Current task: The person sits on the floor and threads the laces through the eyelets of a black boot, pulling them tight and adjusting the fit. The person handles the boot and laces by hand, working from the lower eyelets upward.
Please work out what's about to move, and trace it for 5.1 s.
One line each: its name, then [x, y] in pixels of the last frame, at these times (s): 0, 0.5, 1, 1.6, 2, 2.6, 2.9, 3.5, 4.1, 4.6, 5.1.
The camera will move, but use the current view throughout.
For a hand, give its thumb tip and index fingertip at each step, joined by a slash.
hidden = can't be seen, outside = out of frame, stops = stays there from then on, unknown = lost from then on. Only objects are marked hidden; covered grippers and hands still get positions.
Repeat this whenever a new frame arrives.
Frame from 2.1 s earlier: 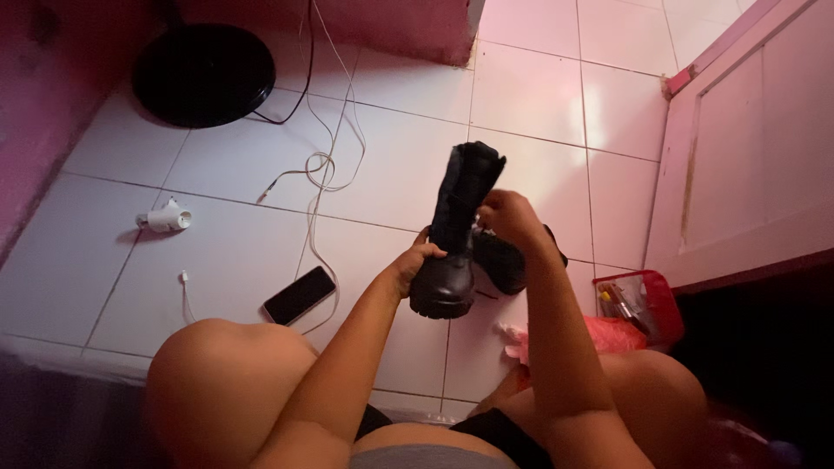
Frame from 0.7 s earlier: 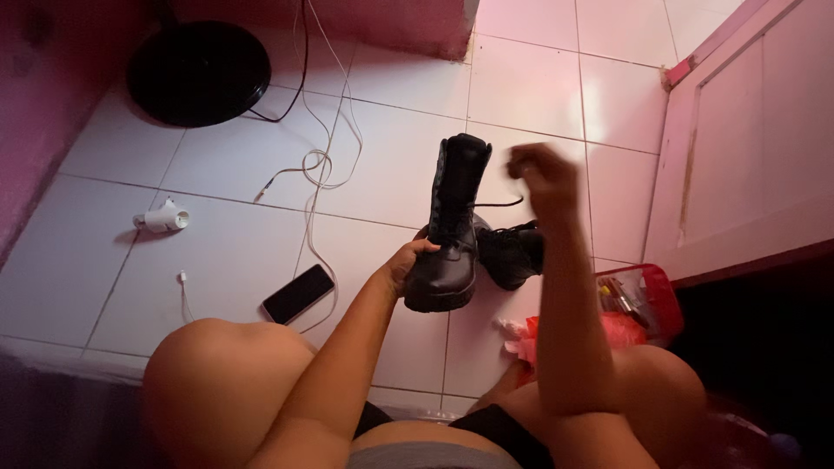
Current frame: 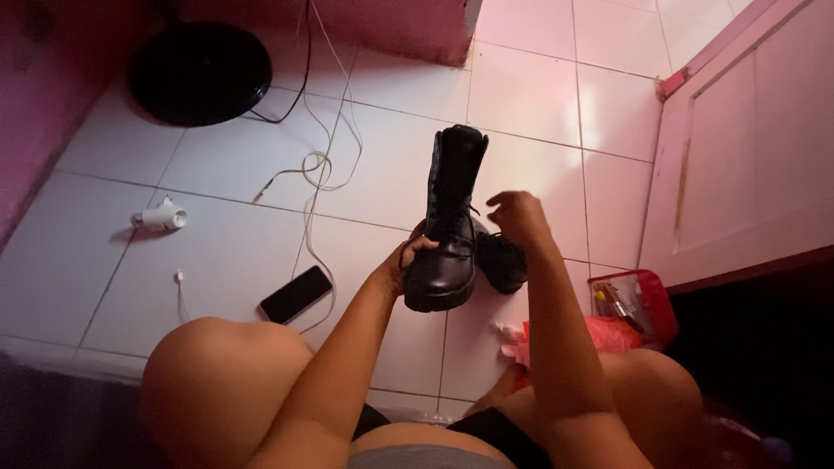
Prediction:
black shoelace: [453, 219] [470, 218] [471, 215] [471, 215] [473, 216] [472, 223] [472, 219] [472, 218] [473, 210] [470, 204] [476, 203]
left hand: [439, 245]/[451, 216] [438, 245]/[450, 216] [441, 248]/[450, 219] [442, 248]/[448, 218] [442, 247]/[447, 217] [444, 248]/[443, 218] [445, 248]/[443, 217] [441, 248]/[443, 217] [443, 249]/[433, 221] [438, 248]/[435, 220] [442, 256]/[424, 221]
right hand: [487, 209]/[488, 200] [474, 199]/[479, 196] [485, 185]/[480, 181] [481, 185]/[478, 188] [483, 191]/[481, 193] [488, 188]/[486, 191] [482, 186]/[481, 183] [484, 190]/[484, 190] [480, 189]/[487, 182] [475, 201]/[477, 192] [480, 205]/[485, 192]

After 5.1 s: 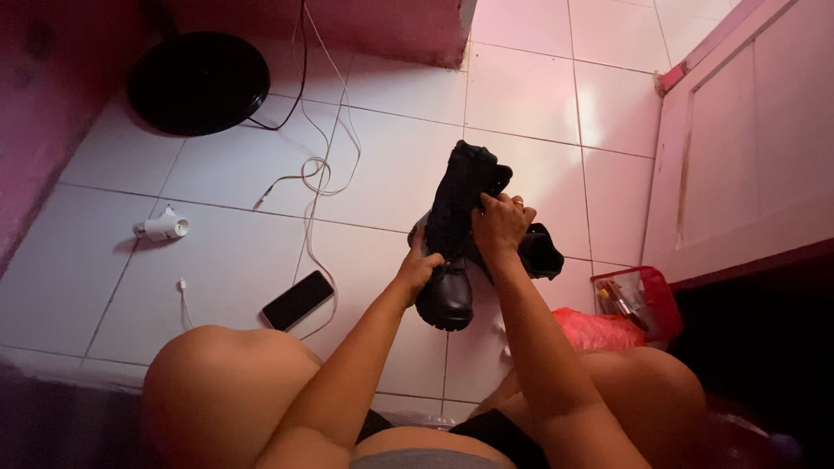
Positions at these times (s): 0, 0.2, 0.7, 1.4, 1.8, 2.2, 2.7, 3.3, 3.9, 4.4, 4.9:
black boot: [451, 237] [451, 238] [450, 238] [448, 249] [459, 266] [461, 271] [454, 255] [456, 265] [451, 254] [452, 252] [457, 263]
black shoelace: [474, 208] [476, 211] [477, 210] [498, 190] [516, 171] [461, 203] [475, 223] [480, 170] [448, 210] [450, 207] [465, 214]
left hand: [441, 262]/[423, 227] [443, 264]/[426, 223] [442, 260]/[433, 225] [445, 273]/[426, 233] [447, 289]/[441, 249] [450, 290]/[456, 256] [443, 277]/[441, 242] [448, 283]/[450, 245] [445, 274]/[440, 237] [444, 275]/[441, 238] [449, 282]/[444, 242]
right hand: [478, 210]/[483, 198] [479, 210]/[481, 203] [478, 202]/[479, 191] [503, 180]/[500, 174] [534, 153]/[537, 147] [485, 193]/[484, 171] [483, 236]/[483, 232] [491, 175]/[492, 171] [464, 231]/[471, 220] [471, 210]/[473, 203] [469, 213]/[473, 208]

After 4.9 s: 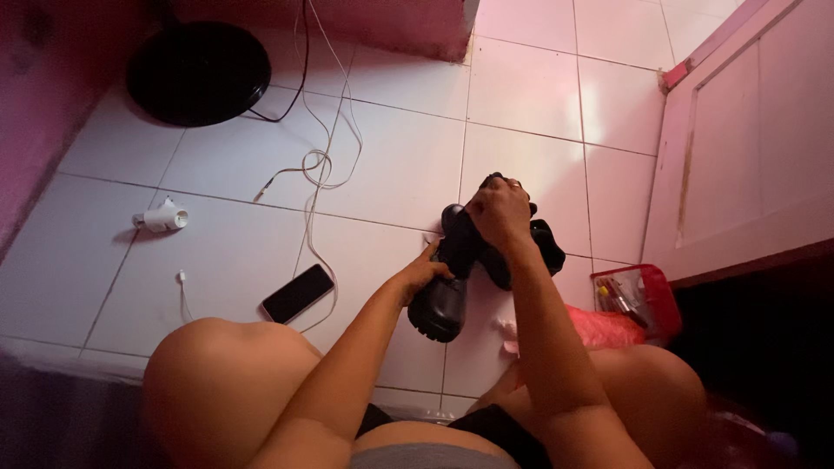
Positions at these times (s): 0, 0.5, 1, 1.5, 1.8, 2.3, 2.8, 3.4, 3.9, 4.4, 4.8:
black boot: [457, 258] [458, 256] [455, 250] [455, 250] [455, 249] [457, 257] [456, 257] [451, 244] [447, 237] [442, 229] [440, 228]
black shoelace: [467, 208] [475, 194] [494, 187] [480, 201] [467, 202] [475, 208] [488, 199] [506, 188] [521, 177] [531, 172] [536, 173]
left hand: [449, 277]/[444, 237] [450, 277]/[449, 236] [446, 272]/[446, 235] [446, 273]/[443, 234] [445, 271]/[440, 235] [447, 278]/[440, 240] [447, 276]/[448, 238] [442, 266]/[439, 230] [436, 260]/[433, 230] [431, 248]/[446, 231] [429, 248]/[433, 220]
right hand: [470, 207]/[475, 203] [490, 185]/[482, 179] [501, 192]/[494, 187] [485, 205]/[478, 195] [466, 208]/[467, 189] [482, 210]/[479, 212] [492, 206]/[492, 201] [481, 207]/[504, 211] [543, 167]/[559, 174] [600, 159]/[590, 160] [617, 167]/[616, 156]

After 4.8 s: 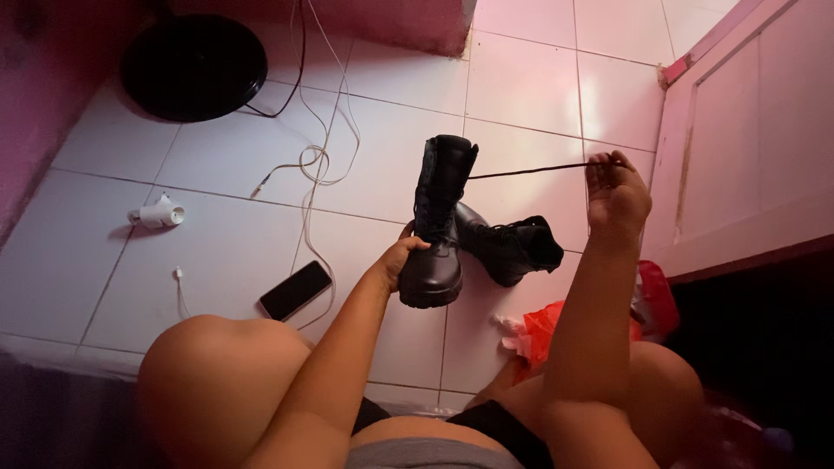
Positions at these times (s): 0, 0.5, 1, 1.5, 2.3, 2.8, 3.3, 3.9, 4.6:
black shoelace: [534, 171] [525, 189] [501, 207] [476, 200] [464, 196] [482, 205] [480, 197] stops
left hand: [427, 245]/[430, 217] [423, 245]/[430, 227] [428, 246]/[437, 222] [433, 246]/[448, 231] [435, 245]/[452, 228] [434, 246]/[452, 235] [437, 250]/[452, 229] [436, 253]/[441, 232] [442, 258]/[433, 219]
right hand: [614, 164]/[614, 154] [583, 154]/[583, 140] [532, 158]/[529, 153] [477, 191]/[485, 179] [470, 195]/[460, 185] [491, 178]/[494, 174] [485, 181]/[484, 182] [486, 183]/[487, 177] [483, 197]/[485, 194]

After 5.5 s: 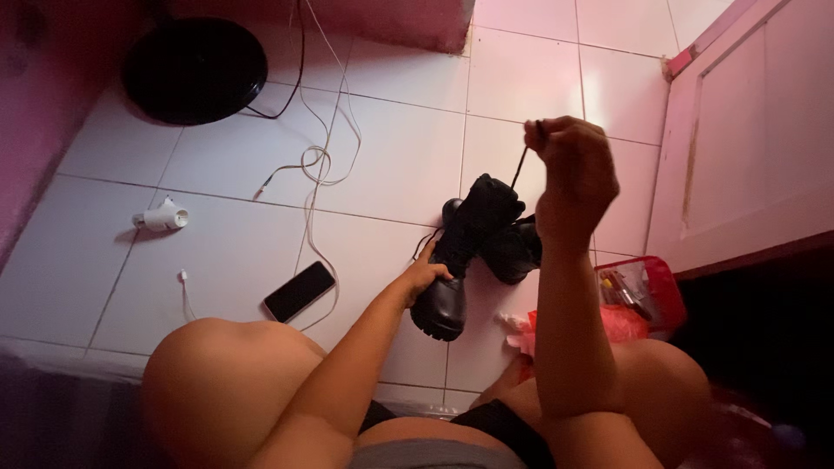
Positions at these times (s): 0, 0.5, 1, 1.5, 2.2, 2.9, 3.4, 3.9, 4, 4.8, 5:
black boot: [457, 255] [458, 255] [457, 252] [453, 246] [453, 246] [446, 250] stops
black shoelace: [520, 165] [443, 176] [458, 207] [474, 183] [578, 174] [512, 183] [499, 206] [499, 211] [495, 212] [466, 189] [466, 190]
left hand: [448, 278]/[436, 238] [450, 276]/[438, 240] [449, 275]/[438, 236] [443, 272]/[441, 231] [438, 273]/[440, 223] [434, 278]/[418, 228] stops
right hand: [551, 137]/[554, 135] [466, 176]/[461, 162] [462, 202]/[466, 202] [488, 169]/[481, 177] [708, 79]/[687, 71] [497, 143]/[485, 143] [476, 167]/[473, 166] [472, 164]/[472, 164] [471, 166]/[469, 168] [461, 181]/[464, 182] [462, 181]/[464, 181]

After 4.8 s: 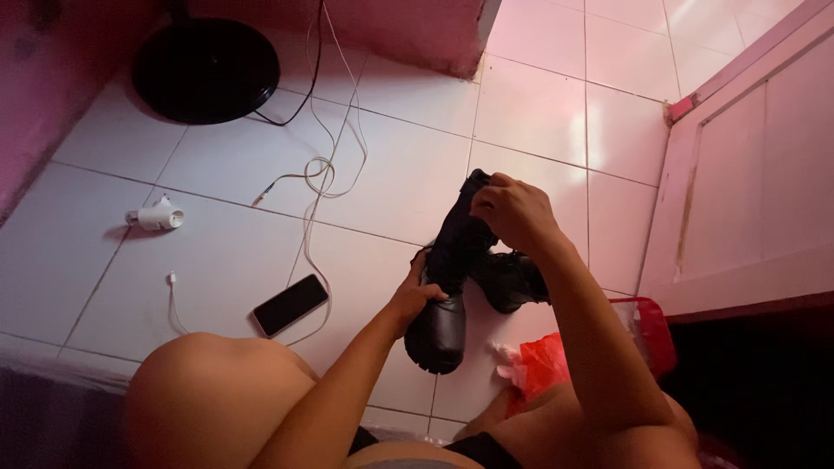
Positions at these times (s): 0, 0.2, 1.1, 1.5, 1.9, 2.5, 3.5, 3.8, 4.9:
black shoelace: [480, 215] [480, 216] [468, 214] [465, 216] [459, 216] [470, 213] [461, 215] [456, 217] [466, 214]
right hand: [476, 208]/[478, 208] [477, 208]/[478, 208] [479, 210]/[469, 210] [479, 214]/[468, 215] [471, 220]/[467, 219] [481, 221]/[475, 217] [470, 219]/[464, 220] [463, 220]/[457, 218] [453, 213]/[473, 199]

